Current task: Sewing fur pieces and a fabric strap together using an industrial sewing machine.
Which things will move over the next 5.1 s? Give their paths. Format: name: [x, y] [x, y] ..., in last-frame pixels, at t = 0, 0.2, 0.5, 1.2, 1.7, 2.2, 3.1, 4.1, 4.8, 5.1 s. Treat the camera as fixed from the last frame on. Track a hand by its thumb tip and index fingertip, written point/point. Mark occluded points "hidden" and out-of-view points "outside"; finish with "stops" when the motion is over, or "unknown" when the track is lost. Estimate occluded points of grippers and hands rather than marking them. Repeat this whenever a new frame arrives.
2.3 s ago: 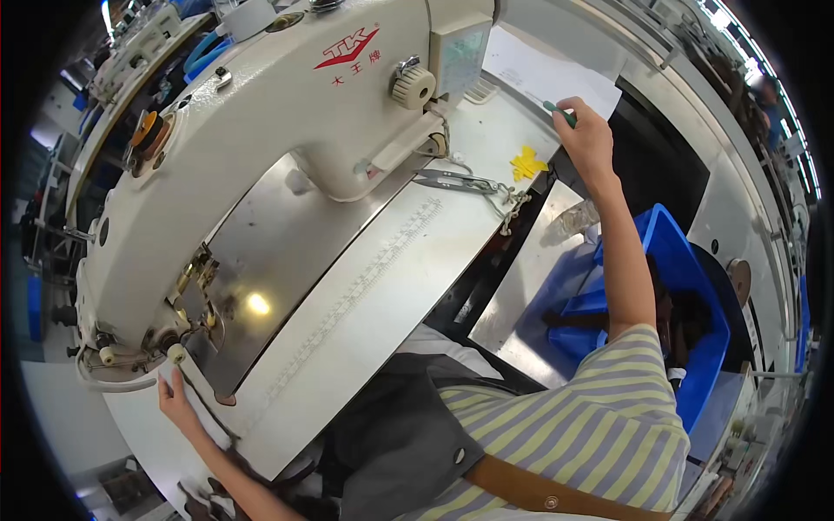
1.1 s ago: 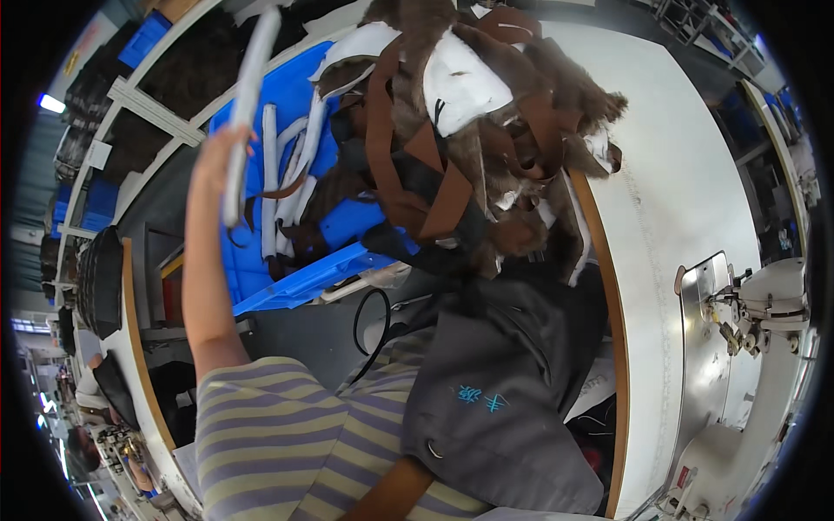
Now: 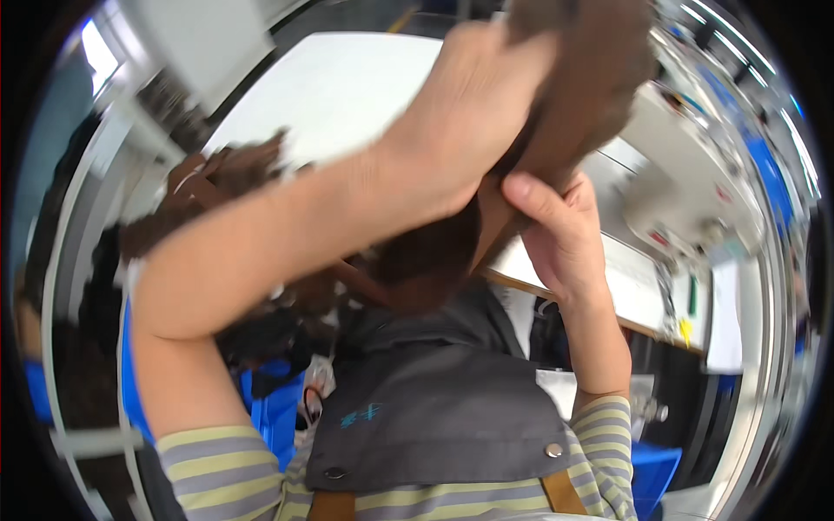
brown fur piece with strap: [560, 117] [600, 231] [572, 268] [499, 266] [505, 263] [505, 228] [488, 257] [477, 273] [485, 272] [454, 263]
left hand: [551, 48]/[564, 59] [584, 180]/[594, 176] [566, 210]/[571, 213] [470, 246]/[476, 244] [483, 244]/[480, 234] [487, 218]/[492, 226] [480, 240]/[504, 237] [468, 265]/[476, 254] [473, 259]/[469, 241] [440, 232]/[446, 215]
right hand: [526, 191]/[512, 140] [614, 275]/[606, 258] [581, 301]/[577, 299] [517, 290]/[529, 274] [605, 246]/[618, 221] [468, 281]/[487, 234] [492, 268]/[511, 260] [485, 277]/[494, 273] [493, 275]/[503, 262] [463, 265]/[463, 239]

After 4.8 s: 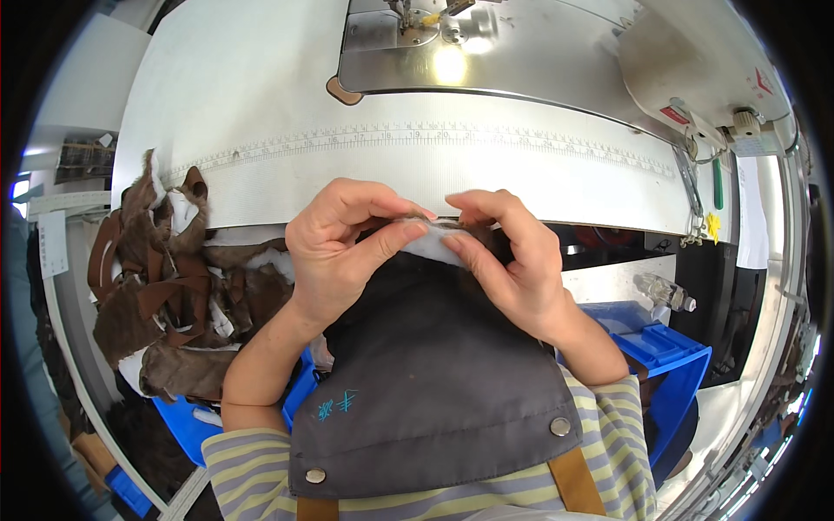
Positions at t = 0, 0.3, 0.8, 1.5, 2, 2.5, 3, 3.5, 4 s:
brown fur piece with strap: [440, 242] [389, 253] [368, 162] [380, 145] [381, 136] [380, 137] [381, 137] [391, 162] [389, 214]
left hand: [416, 228]/[401, 207] [354, 209]/[352, 180] [393, 58]/[406, 44] [358, 75]/[389, 49] [363, 53]/[391, 36] [368, 47]/[388, 33] [373, 37]/[388, 23] [376, 225]/[391, 230] [369, 250]/[393, 252]
right hand: [456, 236]/[465, 216] [404, 246]/[386, 216] [411, 105]/[406, 94] [423, 85]/[416, 72] [425, 74]/[416, 59] [428, 70]/[417, 54] [427, 61]/[420, 50] [390, 220]/[402, 256] [450, 85]/[430, 127]

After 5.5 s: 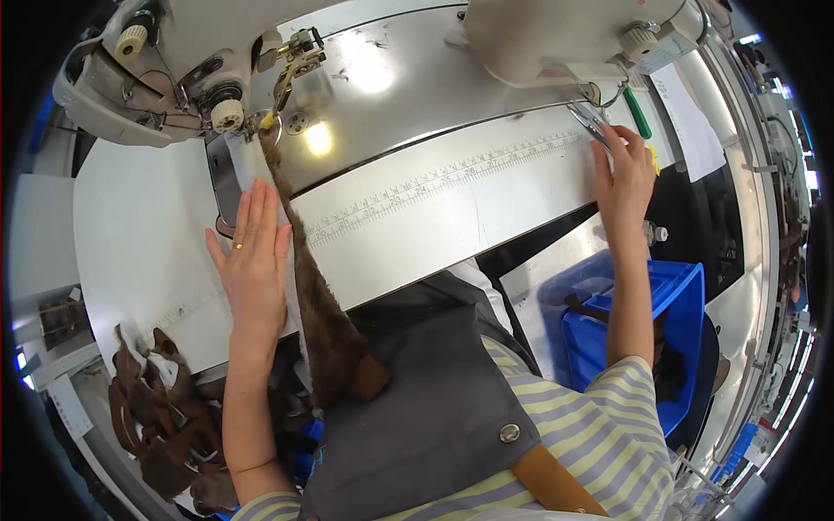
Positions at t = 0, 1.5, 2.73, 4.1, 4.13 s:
green-handled awl: [635, 109] [300, 206] [299, 191] [304, 211] [304, 212]
right hand: [590, 150]/[593, 134] [319, 227]/[307, 176] [327, 218]/[312, 176] [334, 239]/[310, 189] [334, 238]/[309, 189]

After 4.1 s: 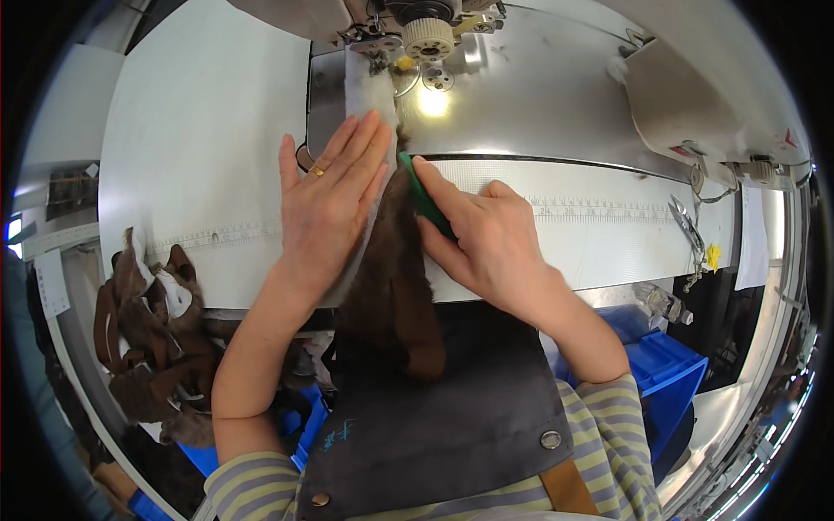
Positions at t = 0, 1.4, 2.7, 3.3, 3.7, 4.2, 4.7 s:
green-handled awl: [418, 186] [420, 204] [414, 307] [349, 322] [476, 204] [421, 166] [416, 165]
brown fur piece with strap: [388, 234] [387, 231] [376, 220] [389, 230] stops
left hand: [377, 169]/[383, 126] [377, 166]/[387, 129] [369, 131]/[379, 94] [382, 174]/[387, 134] [382, 180]/[383, 137] stops
right hand: [433, 223]/[427, 160] [445, 239]/[429, 185] [435, 292]/[449, 283] [395, 319]/[391, 310] [493, 237]/[495, 192] [427, 202]/[440, 150] [428, 203]/[436, 157]

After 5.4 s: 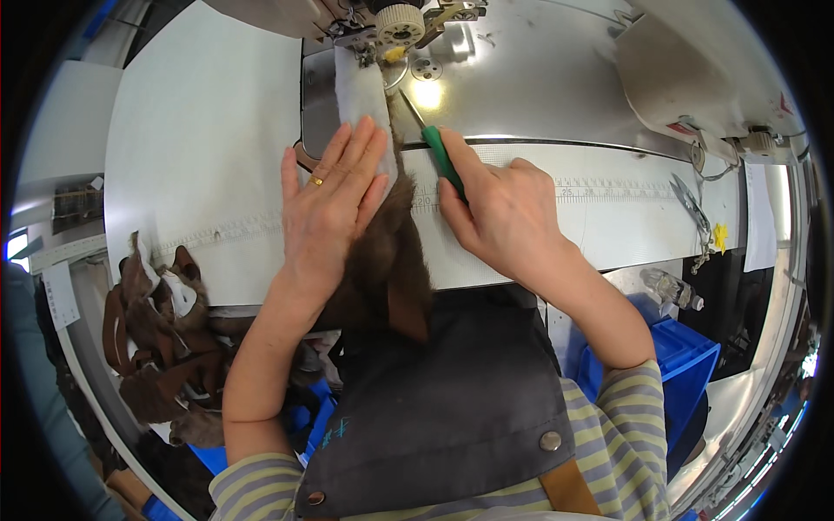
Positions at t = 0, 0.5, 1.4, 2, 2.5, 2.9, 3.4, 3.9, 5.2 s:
green-handled awl: [437, 146] [421, 208] [418, 154] [414, 223] [427, 182] [439, 277] [402, 310] [408, 305] [408, 313]
brown fur piece with strap: [388, 224] [389, 228] [375, 206] [386, 216] [375, 183] [375, 186] [377, 185] [376, 183] [377, 177]
left hand: [375, 175]/[379, 133] [375, 181]/[380, 143] [364, 122]/[374, 85] [379, 183]/[379, 148] [374, 137]/[375, 102] [373, 132]/[373, 98] [385, 133]/[375, 97] [361, 48]/[344, 42] [332, 123]/[320, 97]
right hand: [451, 184]/[445, 132] [458, 239]/[426, 185] [426, 202]/[427, 149] [449, 264]/[429, 209] [460, 212]/[440, 168] [445, 260]/[455, 246] [415, 297]/[419, 292] [407, 293]/[432, 292] [406, 299]/[433, 297]

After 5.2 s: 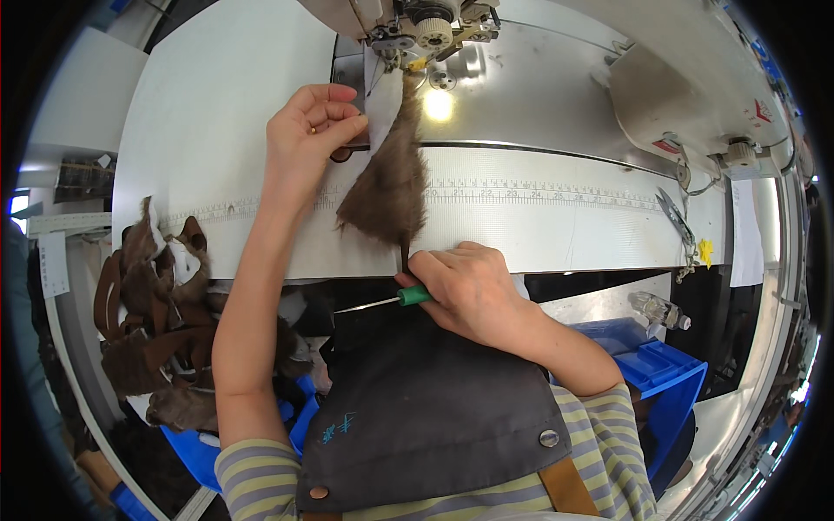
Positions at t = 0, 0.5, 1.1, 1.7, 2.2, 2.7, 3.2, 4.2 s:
green-handled awl: [408, 297] [405, 307] [412, 307] [448, 199] [409, 213] [422, 223] [426, 283] [458, 205]
left hand: [357, 119]/[348, 95] [367, 133]/[360, 150] [391, 197]/[385, 214] [391, 217]/[382, 224] [399, 220]/[387, 229] [367, 100]/[369, 89] [397, 170]/[354, 197] [385, 232]/[340, 254]
right hand: [407, 285]/[433, 282] [406, 294]/[428, 291] [398, 324]/[404, 304] [470, 233]/[462, 192] [433, 254]/[430, 203] [448, 261]/[440, 219] [441, 263]/[452, 259] [475, 234]/[468, 191]

